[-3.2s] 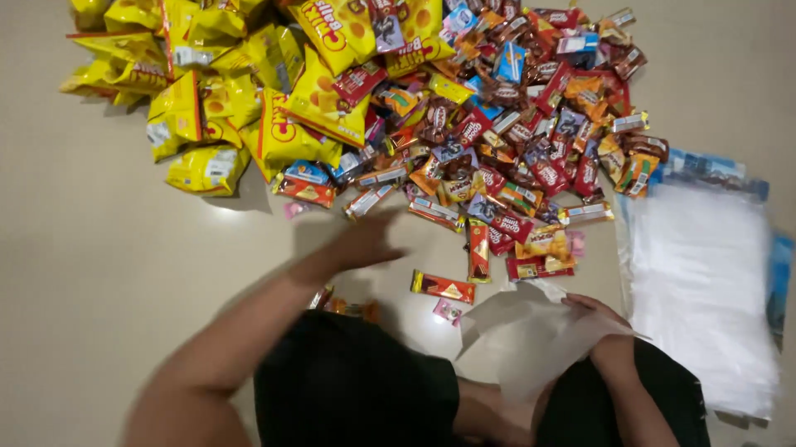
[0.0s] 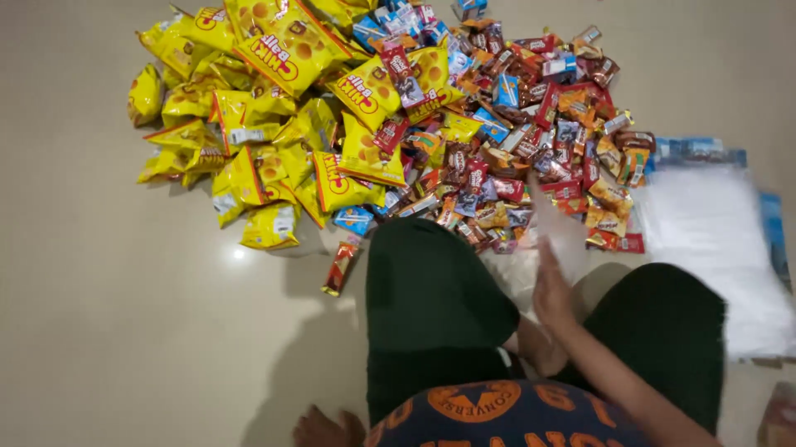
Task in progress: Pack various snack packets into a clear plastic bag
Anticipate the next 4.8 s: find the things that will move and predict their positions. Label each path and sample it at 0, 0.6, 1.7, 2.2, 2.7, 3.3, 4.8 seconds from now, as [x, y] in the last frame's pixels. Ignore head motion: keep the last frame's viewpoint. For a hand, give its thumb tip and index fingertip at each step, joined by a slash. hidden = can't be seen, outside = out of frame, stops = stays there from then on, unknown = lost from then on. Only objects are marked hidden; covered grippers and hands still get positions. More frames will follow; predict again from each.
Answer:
clear plastic bag: [547, 242] [533, 243] [506, 242] [514, 251] [532, 271] [535, 275] [604, 269]
small blue milk carton: [491, 125] [491, 125] [480, 120] [546, 173] [526, 246] [525, 251] hidden
left hand: [341, 404]/[308, 398] [505, 250]/[502, 245] [484, 224]/[481, 222] [496, 233]/[493, 225] [500, 239]/[501, 241] [512, 235]/[519, 232] [537, 246]/[550, 228]
right hand: [544, 273]/[551, 241] [520, 300]/[517, 257] [479, 140]/[488, 112] [549, 162]/[544, 173] [522, 248]/[531, 245] [538, 241]/[546, 251] [676, 257]/[669, 247]

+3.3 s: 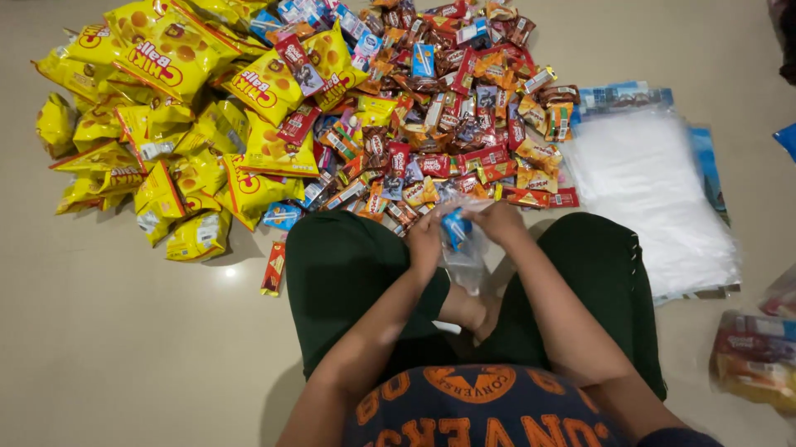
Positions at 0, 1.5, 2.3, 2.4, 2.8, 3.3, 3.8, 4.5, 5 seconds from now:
clear plastic bag: [468, 251] [504, 235] [480, 257] [476, 264] [467, 260] [472, 243] [458, 255] [448, 258] [461, 290]
red and gold wafer bar: [527, 197] [527, 197] [509, 195] [504, 195] [549, 174] [464, 254] [501, 262] [451, 254] [453, 278]
left hand: [438, 214]/[446, 211] [432, 222]/[446, 201] [434, 249]/[431, 242] [427, 258]/[427, 253] [422, 265]/[437, 239] [444, 280]/[450, 218] [434, 295]/[449, 220] [420, 280]/[435, 217] [433, 293]/[443, 217]
right hand: [463, 216]/[477, 225] [572, 211]/[566, 203] [508, 200]/[514, 188] [508, 203]/[515, 189] [550, 168]/[572, 154] [466, 263]/[477, 244] [532, 280]/[543, 255] [479, 283]/[459, 273] [487, 301]/[469, 287]

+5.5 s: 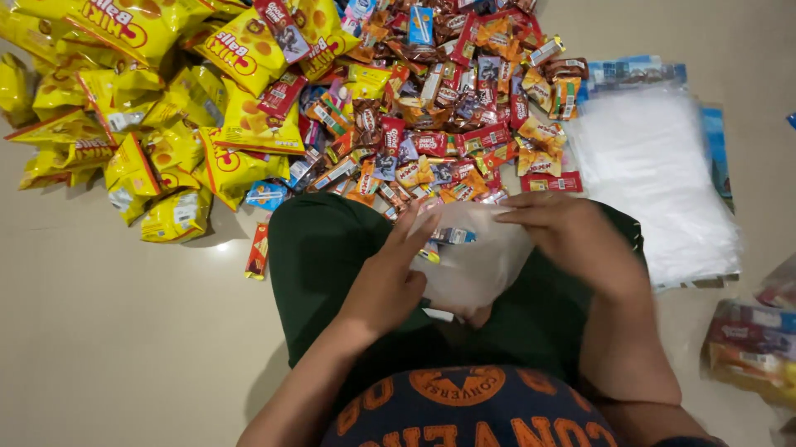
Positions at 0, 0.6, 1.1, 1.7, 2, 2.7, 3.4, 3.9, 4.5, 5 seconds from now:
clear plastic bag: [473, 258] [466, 257] [465, 256] [459, 252] [468, 259] [466, 255] [434, 251] [440, 256] [437, 262] [436, 264]
small blue milk carton: [455, 236] [451, 231] [450, 232] [445, 232] [457, 235] [451, 233] [444, 235] stops
red and gold wafer bar: [430, 252] [425, 250] [424, 248] [427, 249] [433, 250] [426, 249] [417, 263] stops
yellow-orange snack packet: [540, 161] [533, 153] [570, 159] [425, 234] [436, 229] [433, 228] hidden hidden hidden hidden
red Good Time cookie packet: hidden hidden hidden hidden hidden [494, 172] [413, 241] [409, 244] stops
left hand: [417, 277]/[442, 213] [411, 280]/[427, 214] [413, 271]/[418, 204] [413, 278]/[414, 206] [415, 286]/[421, 215] [417, 282]/[427, 212] [403, 272]/[409, 201] [393, 288]/[419, 218] [282, 151]/[284, 159] [278, 144]/[286, 151]
right hand: [526, 226]/[499, 217] [523, 178]/[528, 152] [559, 179]/[587, 133] [525, 186]/[543, 153] [535, 163]/[535, 153] [520, 169]/[520, 162] [439, 250]/[439, 223] [506, 235]/[483, 205] [491, 266]/[467, 225] [486, 267]/[470, 225]

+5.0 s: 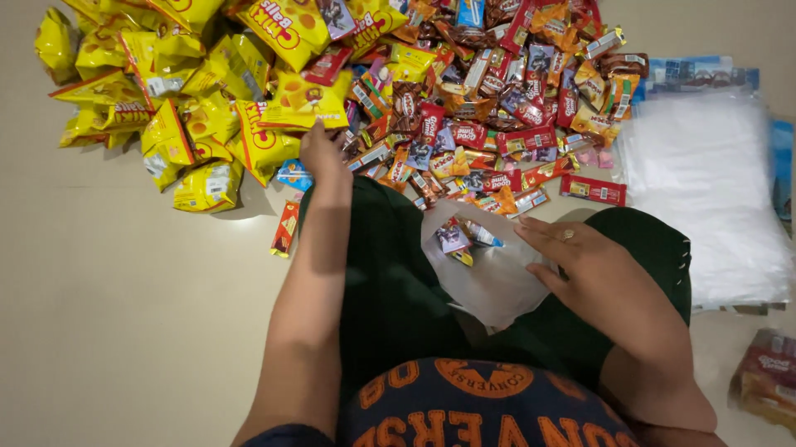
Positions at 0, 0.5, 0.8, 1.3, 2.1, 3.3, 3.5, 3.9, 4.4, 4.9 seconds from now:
clear plastic bag: [485, 267] [494, 298] [494, 298] [462, 257] [517, 221] outside outside outside outside outside
small blue milk carton: [483, 235] hidden hidden hidden hidden outside outside outside outside outside
yellow Chiki Balls bag: [305, 99] [551, 186] [655, 274] [533, 286] [506, 219] outside outside outside outside outside
clear plastic bag: hidden hidden hidden hidden hidden hidden hidden [710, 186] [720, 178] [718, 171]
left hand: [318, 121]/[326, 129] [434, 233]/[433, 223] [456, 267]/[436, 241] [422, 260]/[436, 213] [449, 202]/[459, 163] [472, 296]/[474, 286] [464, 292]/[470, 288] [480, 290]/[483, 285] [507, 299]/[505, 288] [514, 298]/[514, 288]
right hand: [531, 272]/[519, 226] [618, 245]/[630, 157] [623, 293]/[659, 247] [566, 312]/[577, 267] [610, 244]/[632, 163] outside outside outside [658, 182]/[674, 173] [686, 179]/[684, 179]

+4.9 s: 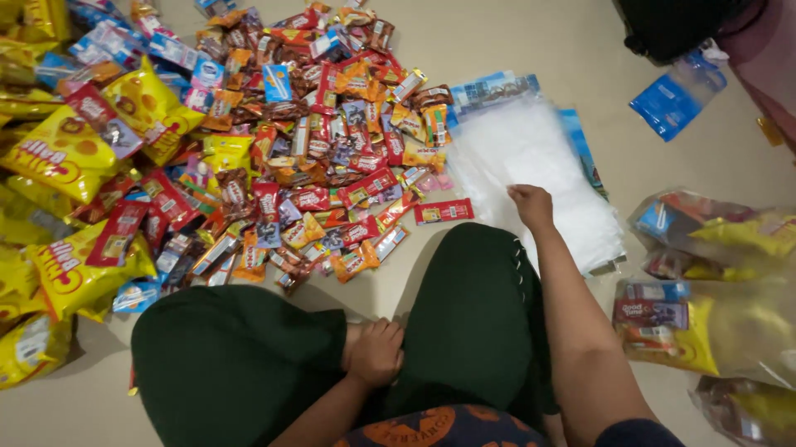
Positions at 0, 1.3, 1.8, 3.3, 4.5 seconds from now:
clear plastic bag: [522, 180] [338, 286] [323, 275] [320, 301] [307, 249]
red Good Time cookie packet: [169, 199] [169, 199] [169, 199] [154, 205] [324, 264]
left hand: [402, 351]/[400, 341] [326, 284]/[307, 269] [292, 282]/[276, 261] [324, 274]/[327, 271] [338, 288]/[314, 247]
right hand: [508, 190]/[508, 190] [342, 290]/[349, 282] [356, 261]/[360, 255] [157, 230]/[158, 190] [314, 258]/[323, 255]

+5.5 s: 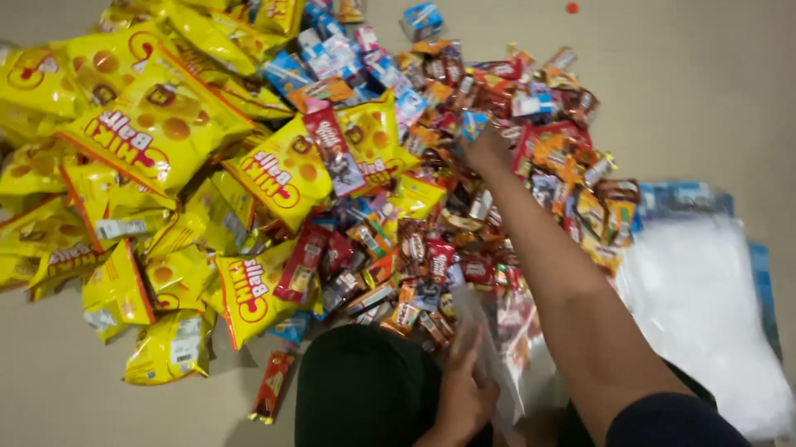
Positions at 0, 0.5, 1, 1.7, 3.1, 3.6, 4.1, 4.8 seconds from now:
clear plastic bag: [504, 354] [511, 361] [515, 363] [506, 355] outside outside outside outside
small blue milk carton: [473, 128] [529, 201] [513, 356] [481, 364] hidden outside outside outside
orange snack packet: hidden hidden hidden hidden [607, 440] [527, 329] [650, 430] outside
left hand: [488, 380]/[482, 327] [489, 372]/[491, 332] [490, 380]/[486, 332] [468, 366]/[471, 324] outside outside/[532, 436] outside outside
right hand: [459, 137]/[487, 123] [538, 209]/[524, 195] [509, 362]/[508, 334] [520, 346]/[512, 326] outside [516, 333]/[525, 314] [662, 439]/[672, 408] outside/[580, 434]

